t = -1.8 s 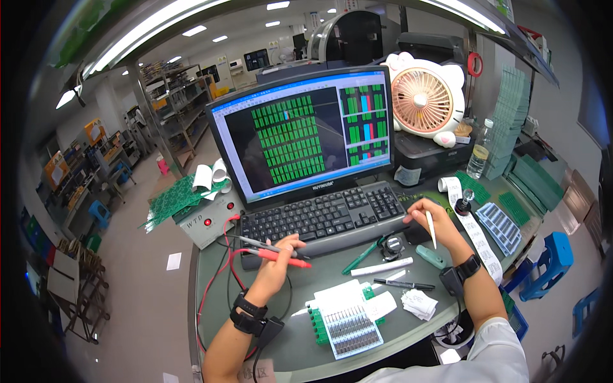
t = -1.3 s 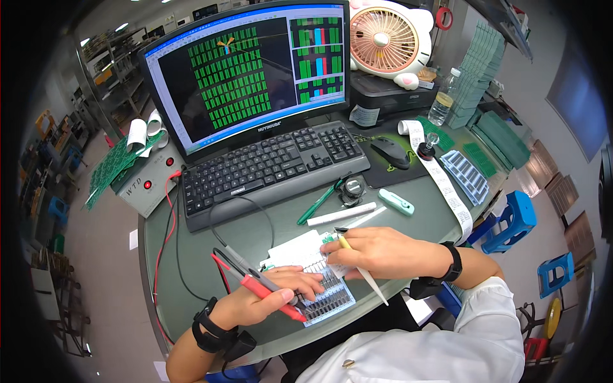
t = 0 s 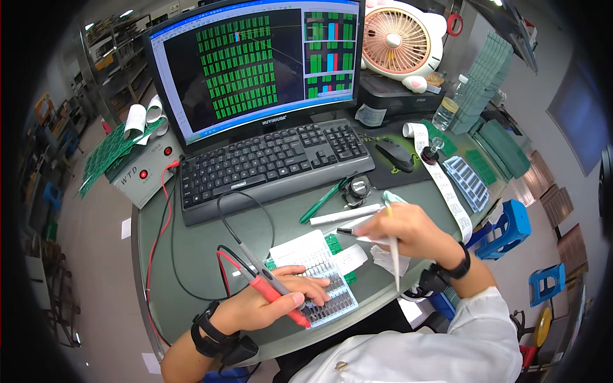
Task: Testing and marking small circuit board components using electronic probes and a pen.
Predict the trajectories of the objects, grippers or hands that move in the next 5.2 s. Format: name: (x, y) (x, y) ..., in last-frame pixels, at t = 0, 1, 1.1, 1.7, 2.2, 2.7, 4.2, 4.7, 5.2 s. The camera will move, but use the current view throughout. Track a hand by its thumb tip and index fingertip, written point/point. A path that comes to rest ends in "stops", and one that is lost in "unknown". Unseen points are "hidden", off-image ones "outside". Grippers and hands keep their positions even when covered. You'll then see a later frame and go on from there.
red test probe: (278, 300) (211, 255) (212, 257) (228, 232) (283, 256) (264, 241) (267, 257) stops
gray test probe: (268, 275) (195, 239) (196, 243) (211, 213) (287, 219) (357, 206) (361, 232) (260, 227) (255, 240)
white pen-like knife with yellow tip: (394, 247) (365, 308) (373, 295) (412, 268) (387, 243) (380, 224) (369, 243) (376, 241) (366, 270)
white circuit board panel: (314, 280) (312, 266) (315, 272) (317, 239) (323, 282) stops
left hand: (302, 295)/(323, 305) (211, 233)/(249, 246) (209, 234)/(247, 239) (225, 205)/(271, 210) (314, 251)/(313, 269) (288, 234)/(288, 244) (296, 258)/(283, 248) (297, 255)/(295, 241) (296, 256)/(290, 248)
right hand: (376, 244)/(367, 237) (349, 306)/(335, 290) (355, 288)/(336, 276) (372, 248)/(358, 228) (341, 232)/(329, 218) (336, 210)/(350, 209) (330, 249)/(345, 238) (328, 245)/(317, 230) (328, 274)/(332, 263)

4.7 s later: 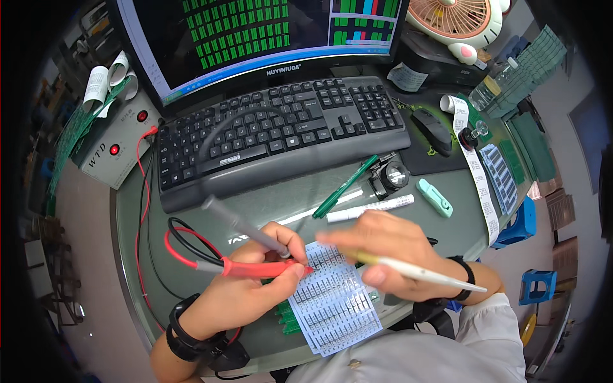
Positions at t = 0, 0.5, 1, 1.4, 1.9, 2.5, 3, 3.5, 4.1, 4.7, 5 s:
red test probe: (264, 270) (261, 270) (263, 274) (264, 277) (264, 275) (263, 275) (266, 253) (259, 249) (261, 254) (246, 262) (231, 253)
gray test probe: (251, 231) (245, 250) (246, 255) (247, 259) (247, 255) (246, 254) (253, 227) (377, 219) (376, 221) (335, 229) (319, 181)
white pen-like knife with yellow tip: (414, 271) (390, 295) (390, 295) (389, 303) (386, 304) (386, 307) (341, 261) (388, 261) (389, 264) (350, 262) (365, 280)
white circuit board panel: (331, 299) (331, 299) (331, 299) (331, 299) (331, 299) (331, 299) (331, 299) (331, 299) (331, 299) (331, 299) (344, 303)
left hand: (302, 272)/(300, 251) (301, 274)/(292, 263) unknown
right hand: (348, 270)/(333, 242) (341, 292)/(348, 282) (342, 291)/(350, 281) (338, 292)/(351, 283) (341, 293)/(349, 284) (340, 291)/(349, 284) (281, 248)/(276, 217) (341, 240)/(355, 228) (341, 241)/(355, 229) (324, 247)/(334, 237) (293, 235)/(304, 219)

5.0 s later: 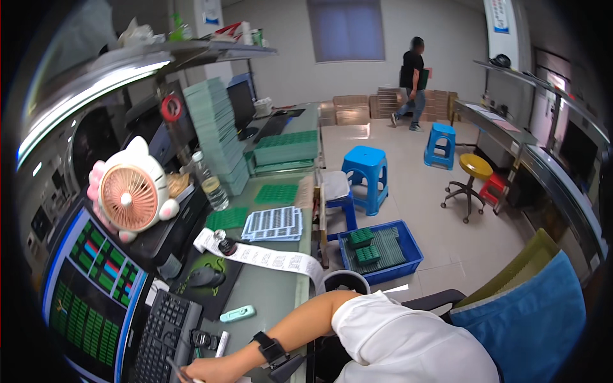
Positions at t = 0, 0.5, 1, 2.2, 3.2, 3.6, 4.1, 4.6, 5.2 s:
gray test probe: (180, 373) outside outside outside outside outside outside outside outside
white pen-like knife with yellow tip: outside outside outside (207, 319) (182, 304) (202, 282) (211, 278) (215, 316) outside
white circuit board panel: outside outside outside (272, 225) stops
right hand: outside outside outside/(217, 381) (180, 323)/(168, 313) (166, 302)/(169, 300) (184, 283)/(186, 283) (188, 280)/(189, 281) (186, 327)/(186, 325) outside

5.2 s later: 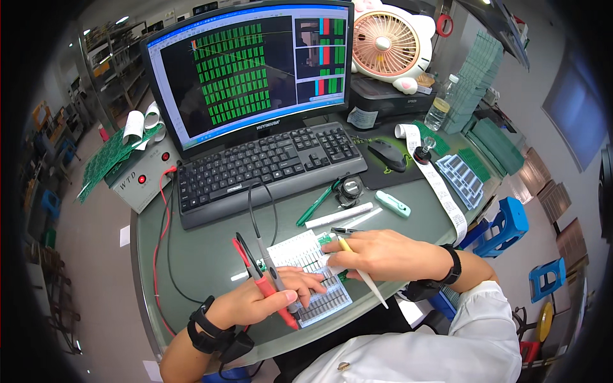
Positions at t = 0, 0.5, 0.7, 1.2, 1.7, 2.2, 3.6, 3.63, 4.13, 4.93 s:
red test probe: (275, 300) (277, 300) (277, 302) (276, 294) (215, 246) (213, 242) (212, 257) (216, 262) (239, 316) (251, 319)
gray test probe: (274, 274) (276, 273) (277, 274) (276, 269) (207, 233) (204, 229) (301, 222) (300, 222) (238, 292) (259, 301)
white pen-like knife with yellow tip: (362, 272) (359, 270) (348, 271) (394, 265) (352, 304) (362, 301) (338, 231) (336, 233) (332, 262) (326, 276)
white circuit board panel: (309, 280) (310, 278) (309, 279) (311, 278) (303, 271) (307, 268) (302, 278) (302, 278) (299, 275) (303, 278)
left hand: (295, 293)/(305, 307) (297, 293)/(306, 306) (297, 295)/(307, 307) (295, 287)/(305, 301) (207, 221)/(240, 235) (205, 219)/(236, 231) (236, 250)/(235, 248) (243, 256)/(240, 249) (258, 311)/(293, 322) (277, 322)/(296, 315)
right hand: (351, 270)/(339, 262) (348, 270)/(345, 264) (335, 267)/(334, 262) (380, 266)/(378, 254) (341, 313)/(337, 291) (350, 286)/(338, 275) (285, 233)/(293, 234) (284, 236)/(294, 235) (305, 277)/(292, 266) (297, 283)/(295, 274)

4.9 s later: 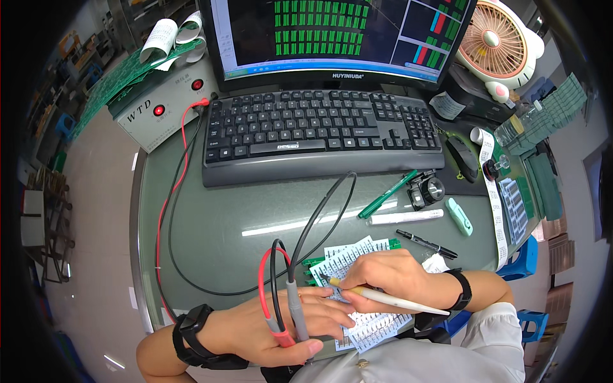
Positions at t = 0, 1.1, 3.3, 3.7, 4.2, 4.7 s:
right hand: (347, 295)/(349, 286) (366, 302)/(354, 287) (362, 297)/(352, 289) (361, 294)/(352, 287) stops

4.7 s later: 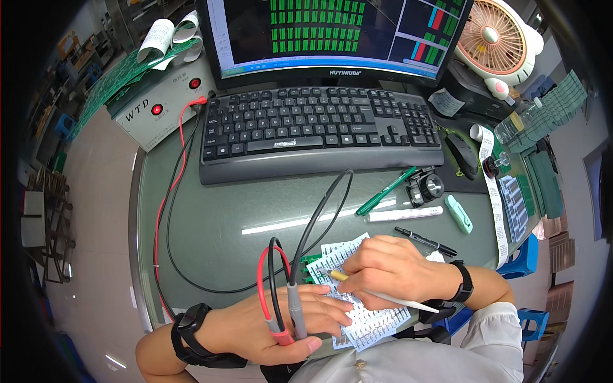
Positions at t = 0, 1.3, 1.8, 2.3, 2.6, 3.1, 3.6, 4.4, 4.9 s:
white pen-like knife with yellow tip: (384, 295) (384, 293) (385, 293) (392, 280) (390, 282) (389, 284) (389, 284) (389, 288) (388, 288)
right hand: (358, 291)/(347, 285) (357, 288)/(346, 285) (357, 290)/(348, 286) (350, 287)/(359, 270) (349, 289)/(361, 276) stops

